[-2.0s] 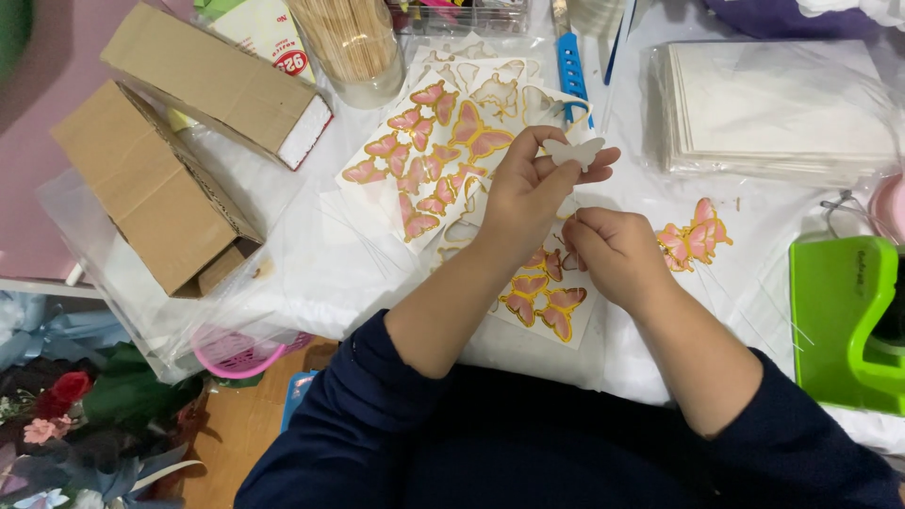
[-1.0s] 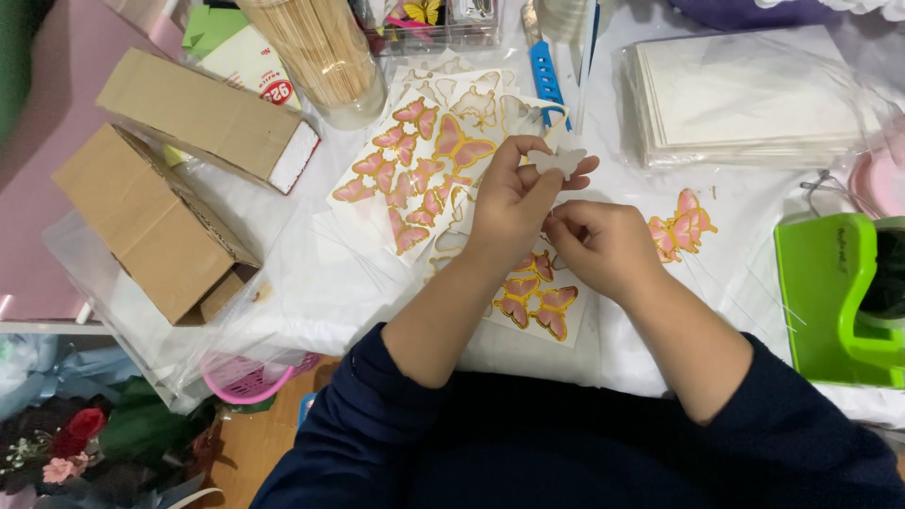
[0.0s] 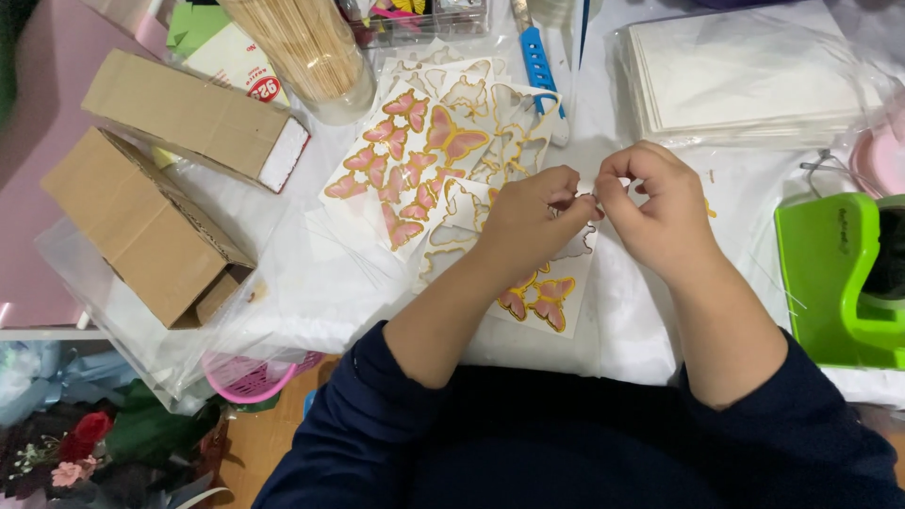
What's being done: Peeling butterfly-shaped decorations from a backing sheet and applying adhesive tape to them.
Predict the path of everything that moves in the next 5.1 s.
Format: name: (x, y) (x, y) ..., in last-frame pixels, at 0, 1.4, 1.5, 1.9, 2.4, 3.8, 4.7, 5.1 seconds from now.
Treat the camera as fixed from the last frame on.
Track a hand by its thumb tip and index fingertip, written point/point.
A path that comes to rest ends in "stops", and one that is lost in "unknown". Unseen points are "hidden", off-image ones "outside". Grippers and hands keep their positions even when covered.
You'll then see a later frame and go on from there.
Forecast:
pink paper butterfly with white back: (588, 197) (565, 186) (567, 183) (582, 181) (577, 182) (611, 198) (610, 186) (608, 182)
small piece of clear tape: hidden hidden hidden outside outside (610, 202) (595, 185) (593, 181)
left hand: (589, 204)/(583, 206) (577, 203)/(550, 211) (576, 202)/(550, 207) (582, 206)/(554, 215) (579, 204)/(555, 212) (610, 218)/(591, 223) (579, 207)/(565, 223) (583, 200)/(553, 211)
right hand: (604, 177)/(603, 184) outside outside outside outside/(894, 367) (615, 208)/(631, 158) (606, 180)/(637, 138) (603, 177)/(638, 136)

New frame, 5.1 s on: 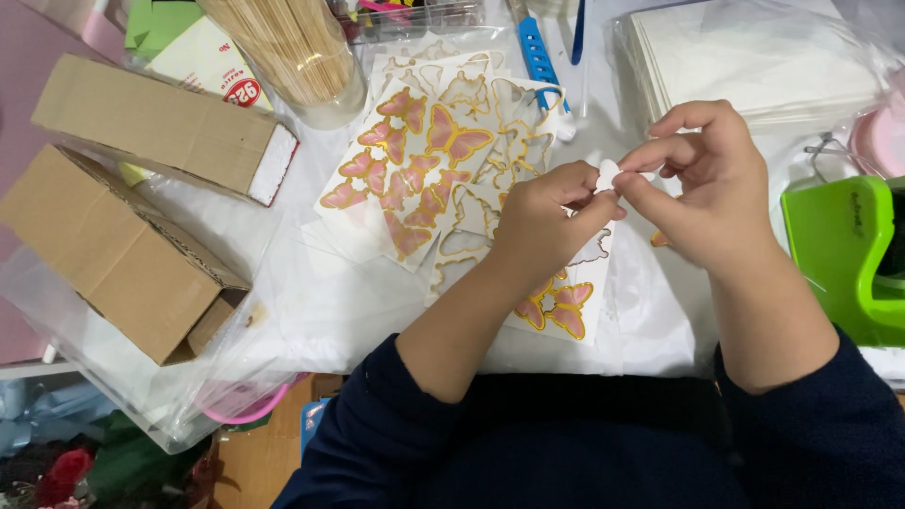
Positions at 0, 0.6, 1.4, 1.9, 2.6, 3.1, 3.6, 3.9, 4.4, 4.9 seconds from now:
pink paper butterfly with white back: (615, 177) (615, 184) (623, 182) (633, 181) (619, 175) (599, 149) (690, 235) stops
partly used butterfly backing sheet: (526, 266) (526, 266) (526, 266) (526, 266) (526, 266) (526, 266) (526, 266) (526, 266) (526, 266) (508, 265)
thin clear plastic stick: hidden hidden hidden hidden (603, 226) (594, 244) hidden hidden hidden hidden
left hand: (605, 201)/(575, 214) (604, 201)/(583, 215) (602, 199)/(585, 213) (618, 203)/(597, 215) (608, 183)/(588, 191) (591, 159)/(597, 163) (567, 149)/(583, 129) (537, 140)/(554, 122) (398, 157)/(376, 143) (393, 186)/(385, 186)
right hand: (624, 176)/(662, 132) (637, 188)/(630, 190) (631, 177)/(638, 183) (635, 180)/(665, 186) (631, 184)/(623, 184) (598, 249)/(588, 240) (743, 268)/(760, 275) (742, 263)/(759, 257) (477, 207)/(484, 176) (507, 254)/(514, 200)

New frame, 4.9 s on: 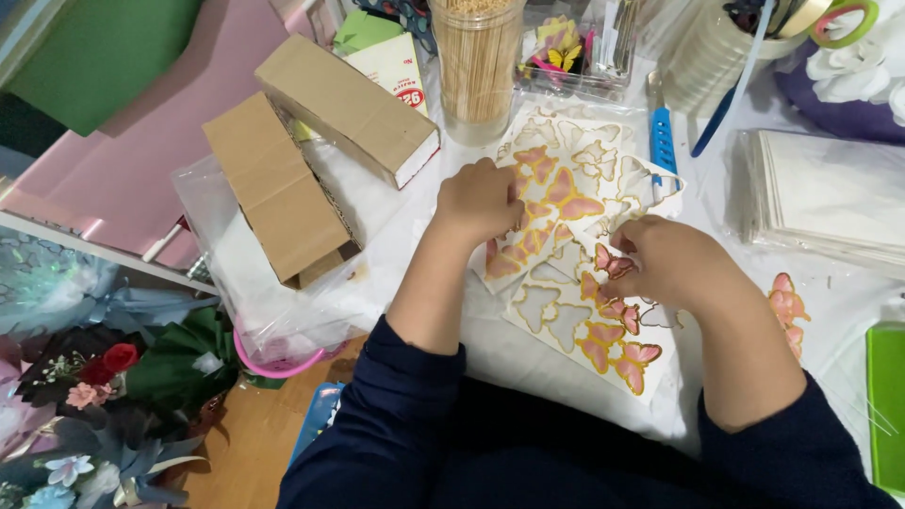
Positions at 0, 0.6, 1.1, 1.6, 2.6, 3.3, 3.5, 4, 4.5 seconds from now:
pink paper butterfly with white back: (614, 262) (661, 210) (665, 196) (658, 206) (615, 207) (610, 219) (608, 220) (608, 225) (602, 206)
partly used butterfly backing sheet: (588, 308) (611, 237) (606, 199) (613, 202) (593, 206) (582, 233) (577, 234) (575, 239) (574, 213)
left hand: (517, 206)/(508, 205) (562, 180)/(605, 160) (590, 188)/(596, 182) (583, 188)/(591, 182) (613, 215)/(607, 197) (609, 229)/(598, 224) (608, 235)/(599, 231) (608, 231)/(606, 227) (599, 209)/(597, 206)
right hand: (601, 294)/(618, 251) (651, 216)/(660, 203) (655, 196)/(649, 190) (666, 199)/(654, 206) (625, 209)/(628, 199) (625, 219)/(621, 209) (629, 219)/(623, 206) (630, 210)/(625, 212) (600, 230)/(611, 193)

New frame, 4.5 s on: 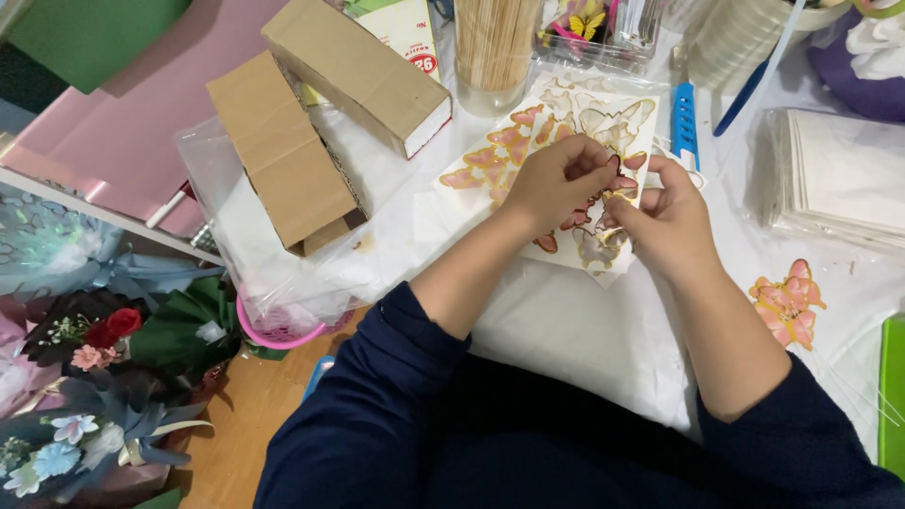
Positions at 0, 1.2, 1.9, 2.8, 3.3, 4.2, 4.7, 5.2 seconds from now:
pink paper butterfly with white back: (617, 177) (395, 233) (422, 254) (429, 256) (430, 254) (429, 248) (424, 238) (472, 220)
partly used butterfly backing sheet: (588, 181) (637, 207) stops
left hand: (613, 179)/(612, 176) (381, 224)/(377, 220) (419, 244)/(423, 249) (424, 243)/(432, 248) (424, 243)/(432, 248) (422, 237)/(425, 244) (421, 226)/(421, 227) (462, 205)/(472, 205)
right hand: (612, 204)/(626, 166) (530, 244)/(534, 236) (522, 277)/(504, 257) (499, 271)/(501, 262) (507, 282)/(496, 275) (527, 265)/(530, 253) (611, 255)/(609, 258) (721, 271)/(696, 253)

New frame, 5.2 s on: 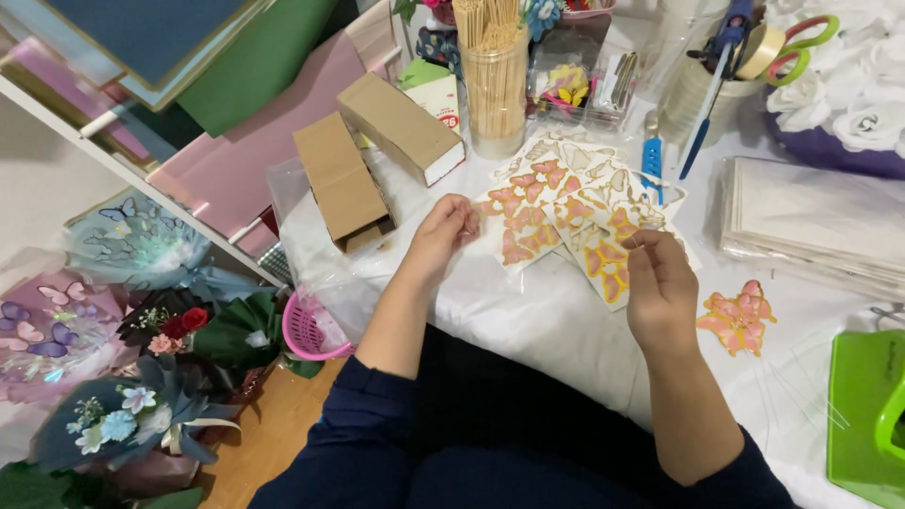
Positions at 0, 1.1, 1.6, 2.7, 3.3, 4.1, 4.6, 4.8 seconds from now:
pink paper butterfly with white back: (468, 223) (683, 244) (675, 220) (692, 219) (686, 229) (660, 206) (672, 203) (673, 200)
thin clear plastic stick: hidden (692, 266) (693, 255) (680, 244) (673, 260) hidden hidden hidden
left hand: (461, 212)/(468, 211) (677, 246)/(724, 240) (664, 229)/(708, 245) (681, 219)/(679, 235) (674, 231)/(660, 244) (652, 213)/(645, 223) (664, 212)/(629, 220) (665, 212)/(627, 218)
right hand: (644, 255)/(625, 241) (698, 282)/(673, 292) (710, 262)/(675, 285) (691, 255)/(667, 263) (664, 266)/(644, 285) (874, 385)/(872, 380) outside outside

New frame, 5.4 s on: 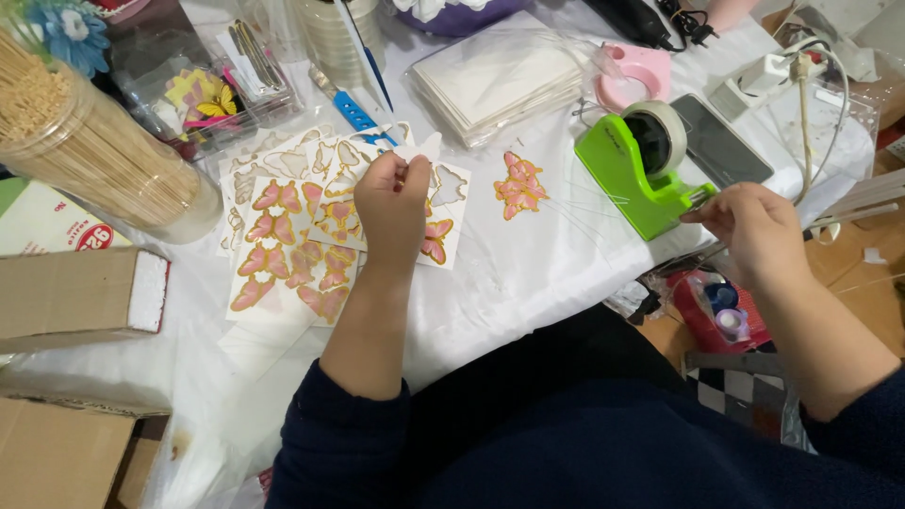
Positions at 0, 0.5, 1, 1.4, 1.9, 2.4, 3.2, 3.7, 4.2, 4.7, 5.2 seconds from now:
pink paper butterfly with white back: (420, 151) (415, 151) (415, 154) (412, 153) (413, 154) (412, 154) (420, 160) (396, 154) (409, 149) (415, 148) (401, 153)
small piece of clear tape: hidden hidden hidden (695, 203) (688, 231) (694, 213) (619, 263) (397, 154) (412, 152) (415, 151) (404, 155)
right hand: (724, 203)/(719, 218) (715, 190)/(702, 163) (722, 195)/(709, 199) (716, 205)/(708, 208) (717, 212)/(695, 226) (703, 210)/(698, 216) (667, 254)/(653, 249) (416, 161)/(413, 160) (421, 149)/(417, 137) (427, 148)/(419, 121) (415, 146)/(410, 150)

